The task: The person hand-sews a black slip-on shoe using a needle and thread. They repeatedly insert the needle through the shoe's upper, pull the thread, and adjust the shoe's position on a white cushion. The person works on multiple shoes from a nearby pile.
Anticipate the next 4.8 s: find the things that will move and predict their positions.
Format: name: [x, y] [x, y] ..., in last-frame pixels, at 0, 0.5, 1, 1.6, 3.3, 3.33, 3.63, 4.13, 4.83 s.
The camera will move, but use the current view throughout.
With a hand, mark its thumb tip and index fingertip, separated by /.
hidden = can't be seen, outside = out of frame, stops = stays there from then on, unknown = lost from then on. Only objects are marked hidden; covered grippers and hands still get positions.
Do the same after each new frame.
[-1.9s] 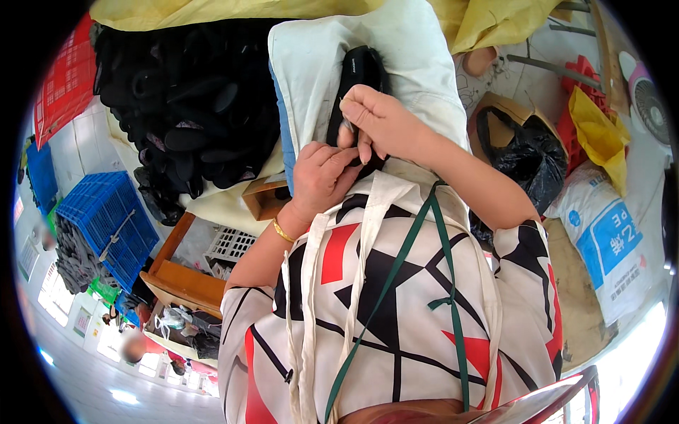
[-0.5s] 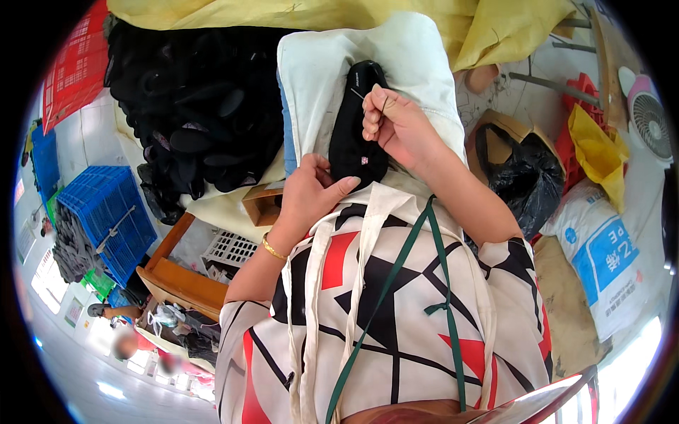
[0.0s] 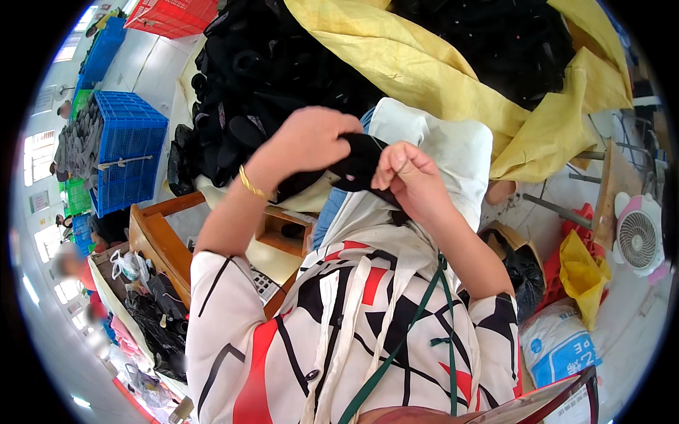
black slip-on shoe: [366, 170] [388, 176] [387, 181] [392, 175] [390, 179] stops
sewing needle with black thread: [399, 170] [412, 148] [418, 157] [425, 168] [399, 160] [395, 157] [383, 156] stops
left hand: [342, 145]/[357, 134] [373, 132]/[356, 142] [385, 127]/[374, 140] [388, 138]/[371, 136] [376, 146]/[372, 151] stops
right hand: [397, 148]/[392, 168] [415, 130]/[409, 143] [426, 128]/[421, 141] [433, 151]/[423, 164] [408, 169]/[405, 171] [403, 166]/[401, 169] [393, 166]/[394, 164] [387, 168]/[391, 164] [391, 162]/[393, 159]

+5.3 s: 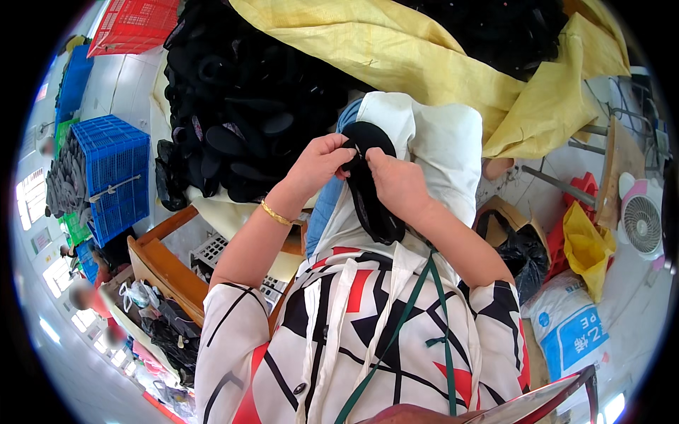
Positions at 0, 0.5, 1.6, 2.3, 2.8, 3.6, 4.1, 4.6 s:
black slip-on shoe: [369, 184] [368, 186] [379, 184] [374, 187] [376, 222] [379, 223] [373, 222] [373, 222]
sewing needle with black thread: [360, 152] [355, 145] [459, 138] [383, 131] [411, 208] [436, 207] [402, 193] [403, 192]
left hand: [354, 151]/[357, 156] [354, 149]/[359, 151] [361, 152]/[358, 149] [357, 158]/[360, 137] [391, 186]/[410, 182] [396, 202]/[387, 200] [394, 192]/[390, 190] [396, 196]/[393, 197]
right hand: [372, 165]/[375, 161] [368, 151]/[371, 144] [458, 143]/[459, 136] [398, 114]/[388, 128] [424, 214]/[412, 224] [439, 216]/[439, 211] [413, 195]/[414, 192] [412, 189]/[412, 186]

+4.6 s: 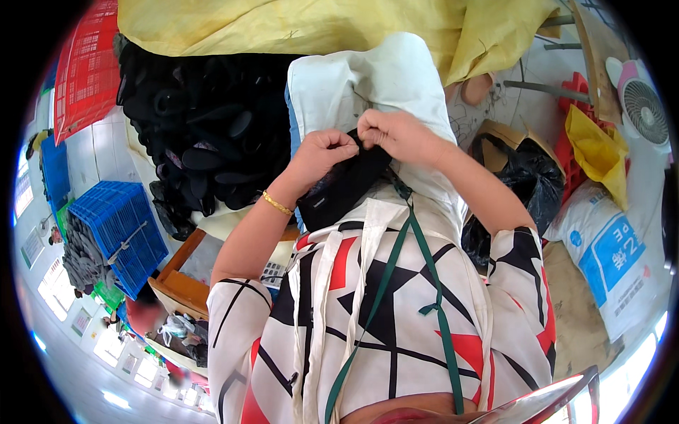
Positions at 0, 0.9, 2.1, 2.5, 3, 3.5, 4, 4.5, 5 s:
black slip-on shoe: [343, 183] [349, 177] [340, 182] [345, 176] [355, 174] [355, 179] [352, 177] stops
sewing needle with black thread: [361, 143] [413, 160] [352, 139] [374, 109] [383, 108] [432, 66] [419, 63] stops
metal thread snips on green lanyard: [396, 181] [396, 181] [396, 181] [396, 181] [396, 181] [396, 181] [400, 169] [372, 140] [369, 139]
left hand: [356, 150]/[355, 152] [359, 140]/[340, 144] [352, 141]/[353, 144] [348, 145]/[348, 149] [362, 143]/[355, 146] [364, 141]/[360, 141] [355, 134]/[355, 138] stops
right hand: [369, 137]/[368, 133] [416, 166]/[414, 156] [359, 139]/[360, 136] [379, 112]/[382, 110] [379, 114]/[380, 114] [424, 66]/[426, 51] [409, 172]/[416, 168] [375, 145]/[388, 136] [372, 144]/[384, 137]

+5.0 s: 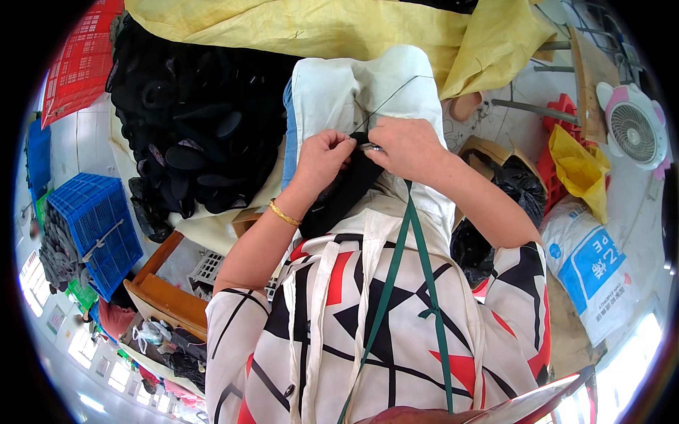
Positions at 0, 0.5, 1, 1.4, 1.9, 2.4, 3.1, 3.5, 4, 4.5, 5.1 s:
black slip-on shoe: [344, 188] [349, 183] [348, 181] [328, 141] [319, 144] [333, 151] [303, 156] hidden hidden hidden hidden
sewing needle with black thread: [424, 76] [424, 76] [430, 92] [389, 102] [385, 107] [384, 107] [399, 57] [408, 27] [396, 114] [393, 115] [389, 150]
metal thread snips on green lanyard: [373, 147] [424, 162] [444, 186] stops
small black fabric bow: hidden hidden hidden [366, 186] [366, 186] [366, 186] [366, 186] [366, 186] [363, 159] [360, 139] [331, 150]
left hand: [353, 140]/[352, 147] [354, 151]/[353, 154] [354, 167]/[348, 171] [338, 166]/[331, 154] [328, 152]/[322, 158] [320, 152]/[317, 160] [306, 168]/[303, 156] [310, 156]/[309, 148] [368, 164]/[366, 157] [355, 142]/[341, 149] [328, 152]/[330, 143]
right hand: [372, 153]/[384, 147] [407, 141]/[418, 134] [443, 84]/[438, 87] [387, 110]/[385, 120] [359, 131]/[373, 135] [357, 136]/[377, 145] [335, 157]/[355, 156] [432, 4]/[403, 10] [409, 113]/[400, 125] [378, 145]/[382, 134] [370, 143]/[376, 143]

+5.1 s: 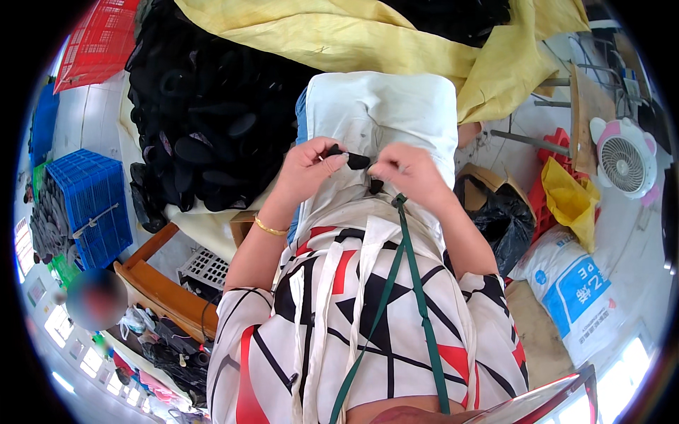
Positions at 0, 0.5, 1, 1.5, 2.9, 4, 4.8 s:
sewing needle with black thread: [395, 166] [359, 155] [362, 163] [365, 171] [362, 195] hidden hidden
small black fabric bow: [348, 158] [348, 158] [351, 164] [354, 179] [360, 200] [356, 183] [370, 181]
left hand: [342, 161]/[344, 153] [344, 164]/[343, 152] [345, 170]/[348, 163] [343, 181]/[351, 168] [356, 201]/[360, 191] [352, 186]/[349, 178] [355, 184]/[363, 172]
right hand: [381, 157]/[386, 158] [364, 157]/[369, 154] [363, 159]/[366, 164] [381, 175]/[375, 170] [370, 198]/[366, 196] [390, 163]/[396, 169] [391, 193]/[398, 192]

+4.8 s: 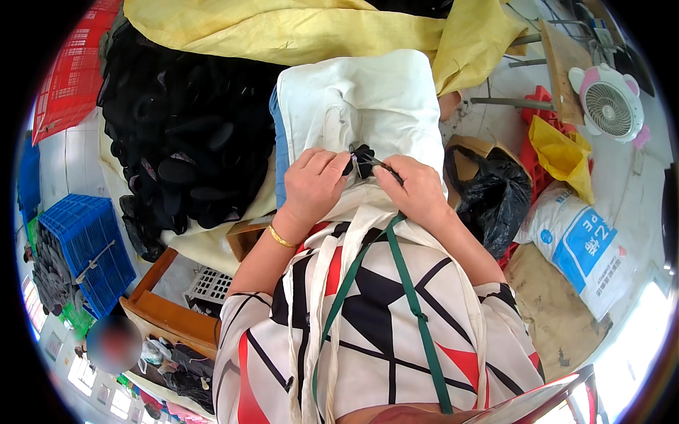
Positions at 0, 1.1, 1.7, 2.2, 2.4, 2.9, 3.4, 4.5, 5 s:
metal thread snips on green lanyard: [384, 169] hidden [356, 174] [356, 174] [356, 174] [356, 174] [356, 174] hidden hidden
small black fabric bow: [355, 163] [332, 175] [334, 156] [366, 137] [373, 144] [375, 145] [360, 139] [327, 162] [327, 164]
black slip-on shoe: hidden hidden hidden hidden [252, 138] [251, 131] [308, 161] stops
left hand: [341, 171]/[346, 156] [345, 173]/[342, 166] [341, 162]/[337, 164] [264, 153]/[257, 148] [258, 140]/[249, 136] [247, 148]/[244, 131] [320, 197]/[302, 168] [311, 159]/[308, 157] [312, 160]/[308, 159]
right hand: [380, 173]/[386, 170] [349, 173]/[350, 173] [373, 138]/[370, 132] [365, 125]/[360, 130] [374, 132]/[371, 137] [374, 134]/[368, 137] [367, 134]/[359, 132] [337, 162]/[333, 158] [338, 162]/[334, 159]

